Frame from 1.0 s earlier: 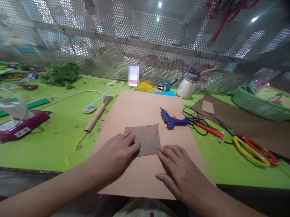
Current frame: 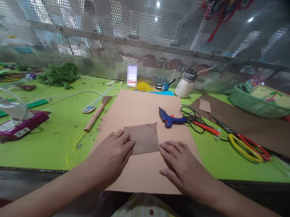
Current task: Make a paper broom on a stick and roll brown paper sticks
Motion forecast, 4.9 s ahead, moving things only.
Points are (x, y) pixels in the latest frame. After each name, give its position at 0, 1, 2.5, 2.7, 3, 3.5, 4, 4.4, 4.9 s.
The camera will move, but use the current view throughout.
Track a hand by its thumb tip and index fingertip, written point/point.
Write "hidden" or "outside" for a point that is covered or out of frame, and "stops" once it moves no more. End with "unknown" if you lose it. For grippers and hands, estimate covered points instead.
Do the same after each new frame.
folded brown paper piece: (142, 139) (142, 139) (153, 112) (150, 109) (134, 92) (135, 98) (133, 101) (133, 101) (137, 84)
scissors with red and yellow handles: (239, 140) (239, 140) (239, 140) (239, 140) (239, 140) (239, 140) (236, 136) (233, 135) (215, 127)
left hand: (133, 147)/(133, 148) (133, 153)/(131, 156) (152, 111)/(159, 114) (148, 107)/(153, 108) (134, 95)/(139, 91) (135, 99)/(139, 97) (134, 104)/(136, 101) (135, 105)/(136, 105) (135, 86)/(140, 87)
right hand: (163, 169)/(160, 152) (140, 136)/(139, 128) (165, 118)/(164, 122) (173, 108)/(170, 115) (189, 105)/(187, 111) (178, 116)/(173, 115) (235, 129)/(232, 131) (236, 141)/(227, 131) unknown

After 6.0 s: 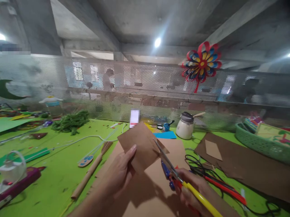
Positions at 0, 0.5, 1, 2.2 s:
scissors with red and yellow handles: (180, 181) (179, 183) (178, 184) (177, 188)
right hand: (179, 188)/(170, 182) (179, 194)/(171, 190) (179, 192)/(169, 190) (176, 191)/(169, 189)

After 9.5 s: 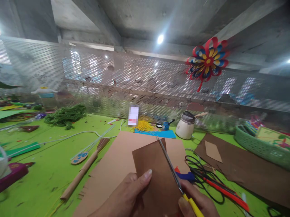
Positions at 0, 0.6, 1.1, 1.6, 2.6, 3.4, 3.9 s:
folded brown paper piece: (156, 178) (154, 179) (148, 201) outside (138, 176) (143, 185) (156, 179)
scissors with red and yellow handles: hidden (188, 179) (206, 177) (186, 181) (195, 181) (177, 179) (190, 165)
left hand: (153, 171)/(170, 183) (152, 170)/(160, 181) (149, 189)/(156, 199) (160, 181)/(172, 194) (138, 153)/(144, 154) (137, 154)/(142, 151) (154, 181)/(159, 184)

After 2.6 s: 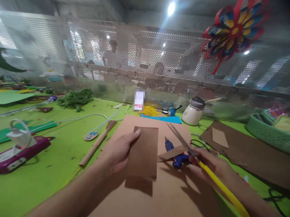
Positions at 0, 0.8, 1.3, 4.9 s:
folded brown paper piece: (143, 153) (148, 160) (160, 155) (136, 138)
scissors with red and yellow handles: (198, 160) (182, 158) (198, 146) hidden
left hand: (143, 134)/(149, 135) (142, 134)/(147, 132) (158, 157)/(163, 160) (149, 143)/(153, 140)
right hand: (189, 164)/(184, 153) (166, 157)/(170, 146) (184, 153)/(180, 138) unknown

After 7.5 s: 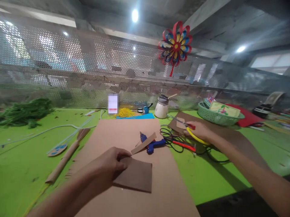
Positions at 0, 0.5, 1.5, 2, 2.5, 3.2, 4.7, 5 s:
folded brown paper piece: (135, 175) (131, 178) (136, 192) (137, 184) (135, 173) (140, 167) (147, 181) (159, 183)
scissors with red and yellow handles: (190, 129) (199, 138) stops
red and black utility knife: (184, 146) (184, 146) (184, 146) (184, 146) (184, 146) hidden (186, 175) (198, 186)
left hand: (125, 167)/(133, 161) (122, 169)/(124, 168) (124, 179)/(128, 178) (124, 174)/(127, 174) (126, 166)/(125, 167) (127, 164)/(126, 162) (137, 171)/(135, 173) (144, 173)/(145, 175)
right hand: (186, 132)/(185, 126) (180, 132)/(176, 132) (138, 147)/(139, 149) unknown

